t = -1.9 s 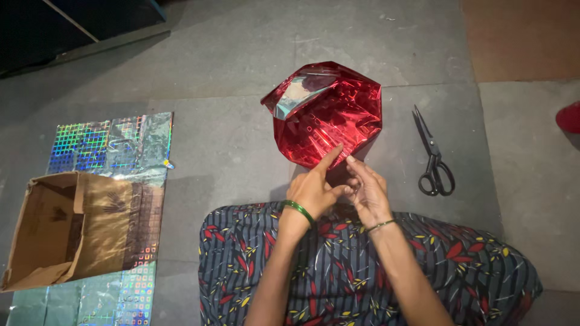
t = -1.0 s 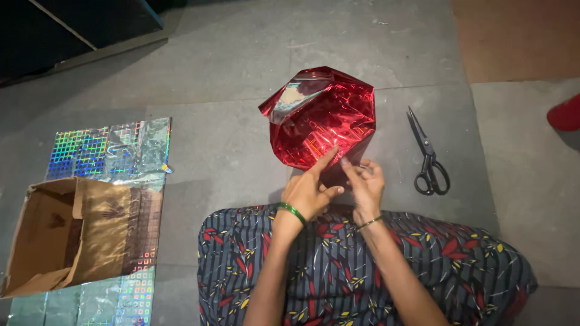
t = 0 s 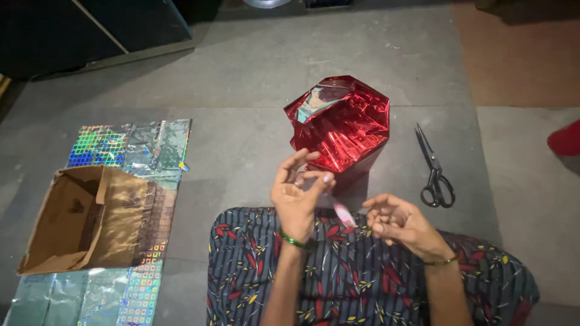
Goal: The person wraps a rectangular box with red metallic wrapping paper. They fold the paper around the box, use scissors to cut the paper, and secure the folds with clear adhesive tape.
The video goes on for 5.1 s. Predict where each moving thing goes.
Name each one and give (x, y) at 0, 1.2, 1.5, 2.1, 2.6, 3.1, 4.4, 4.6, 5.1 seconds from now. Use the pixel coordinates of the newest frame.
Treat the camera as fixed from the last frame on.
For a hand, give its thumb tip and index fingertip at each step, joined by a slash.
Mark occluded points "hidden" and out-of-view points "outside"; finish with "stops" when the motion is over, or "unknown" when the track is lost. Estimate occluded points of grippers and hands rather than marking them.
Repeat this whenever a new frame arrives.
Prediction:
black scissors: (433, 171) (433, 171) (433, 171) (433, 171) (433, 171) (433, 171) (446, 166) (473, 215) (462, 253)
small roll of clear tape: (344, 216) (401, 216) (398, 230) (381, 231) (378, 235) (387, 239) (360, 250) (354, 253) (356, 259)
left hand: (327, 176)/(306, 150) (343, 196)/(323, 161) (340, 200)/(317, 165) (378, 225)/(351, 162) (375, 237)/(352, 166) (386, 236)/(355, 167) (371, 268)/(348, 163) (362, 268)/(346, 163) (364, 277)/(356, 169)
right hand: (373, 226)/(364, 205) (396, 221)/(403, 214) (402, 228)/(403, 226) (382, 251)/(371, 242) (377, 258)/(368, 251) (383, 269)/(375, 256) (460, 193)/(464, 206) (549, 246)/(505, 248) (536, 270)/(500, 254)

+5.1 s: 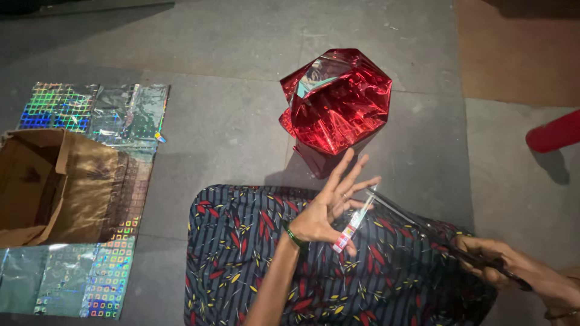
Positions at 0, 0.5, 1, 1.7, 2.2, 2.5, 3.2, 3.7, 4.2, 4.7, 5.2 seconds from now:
black scissors: (437, 238) (437, 238) (435, 238) (444, 217) (418, 151) stops
small roll of clear tape: (343, 240) (340, 238) (340, 236) (343, 235) (383, 222) (392, 209) (385, 203) (379, 192) stops
left hand: (351, 258)/(349, 149) (349, 254)/(354, 152) (350, 251)/(352, 152) (353, 248)/(354, 149) (396, 231)/(393, 145) (406, 214)/(400, 140) (396, 207)/(388, 146) (384, 190)/(375, 147) (377, 188)/(380, 149) (387, 204)/(369, 149) (348, 187)/(329, 141)
right hand: (501, 255)/(468, 240) (486, 274)/(473, 265) (490, 252)/(452, 244) (457, 239)/(476, 241) (407, 172)/(427, 165) (408, 173)/(423, 169) (386, 179)/(391, 171) (384, 172)/(399, 161) (409, 152)/(430, 145) (386, 183)/(388, 172) (384, 176)/(379, 178)

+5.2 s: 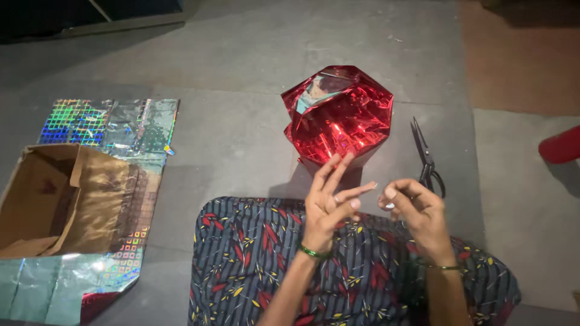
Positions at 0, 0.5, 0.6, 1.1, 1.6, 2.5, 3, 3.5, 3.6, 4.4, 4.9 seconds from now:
box in red metallic wrapping paper: (340, 120) (338, 125) (338, 125) (337, 126) (326, 123) (326, 123) (329, 125) (341, 120) (342, 119) (343, 118) (340, 114)
left hand: (356, 202)/(337, 156) (297, 179)/(294, 167) (288, 179)/(285, 169) (321, 163)/(293, 141) (312, 132)/(276, 115) (279, 132)/(269, 120) (313, 128)/(318, 115) (316, 103)/(318, 92) (314, 104)/(314, 95) (327, 117)/(325, 109) (325, 123)/(325, 119)
right hand: (393, 191)/(387, 192) (383, 197)/(382, 199) (390, 185)/(386, 187) (390, 145)/(406, 129) (367, 137)/(406, 122) (426, 119)/(468, 104) (347, 124)/(341, 125) (357, 94)/(349, 105) (355, 91)/(349, 104) (346, 98)/(354, 111) (341, 102)/(356, 101)

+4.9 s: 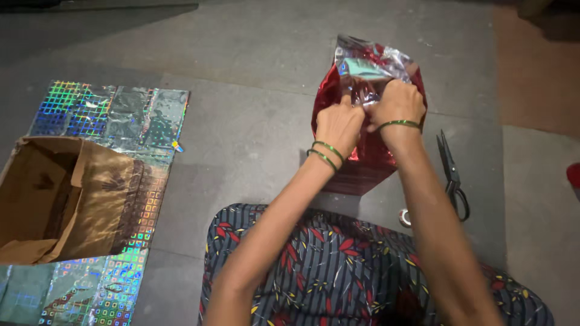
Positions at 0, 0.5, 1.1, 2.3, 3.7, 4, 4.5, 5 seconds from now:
box in red metallic wrapping paper: (368, 120) (363, 124) (360, 125) (358, 135) (365, 132) (364, 128) (359, 138) (362, 133)
left hand: (350, 127)/(351, 123) (326, 142)/(333, 122) (347, 176)/(334, 156) (284, 133)/(283, 110) (352, 196)/(364, 181) (344, 196)/(354, 188) (330, 144)/(293, 118) (333, 181)/(294, 136)
right hand: (370, 107)/(385, 107) (448, 131)/(445, 142) (386, 161)/(403, 138) (378, 176)/(426, 156) (406, 181)/(424, 151) (367, 176)/(361, 149) (371, 119)/(379, 115) (332, 146)/(336, 118)

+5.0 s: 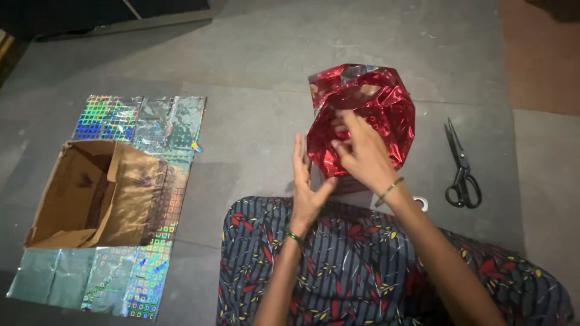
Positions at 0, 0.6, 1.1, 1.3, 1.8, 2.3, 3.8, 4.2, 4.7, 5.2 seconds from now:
box in red metallic wrapping paper: (361, 127) (357, 127) (359, 128) (357, 128) (358, 128) (359, 126) (359, 158) (357, 149) (355, 155) (361, 155)
left hand: (336, 173)/(298, 133) (341, 173)/(321, 136) (344, 175)/(321, 139) (342, 175)/(316, 142) (333, 159)/(316, 127) (328, 142)/(302, 120) (373, 147)/(377, 135) (325, 139)/(325, 92) (341, 174)/(341, 103) (330, 170)/(341, 150)
right hand: (334, 141)/(335, 114) (359, 119)/(364, 107) (341, 134)/(326, 121) (360, 131)/(345, 124) (350, 110)/(340, 109) (411, 110)/(411, 109) (386, 147)/(380, 118) (383, 130)/(380, 122) (392, 135)/(377, 130) (388, 172)/(371, 161)

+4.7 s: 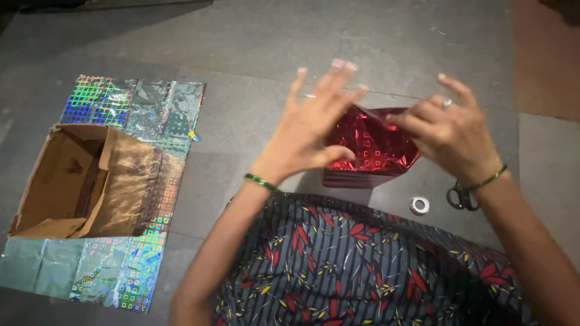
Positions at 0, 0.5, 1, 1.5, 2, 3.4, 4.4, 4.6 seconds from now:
left hand: (352, 165)/(359, 89) (340, 160)/(352, 139) (338, 159)/(363, 132) (352, 165)/(366, 149) (322, 177)/(348, 140) (324, 127)/(314, 144) (353, 173)/(364, 149) (336, 170)/(350, 153)
right hand: (407, 126)/(392, 119) (400, 164)/(383, 152) (395, 175)/(381, 160) (398, 174)/(379, 159) (398, 175)/(379, 163) (396, 173)/(385, 169) (394, 177)/(386, 166) (394, 179)/(387, 167)

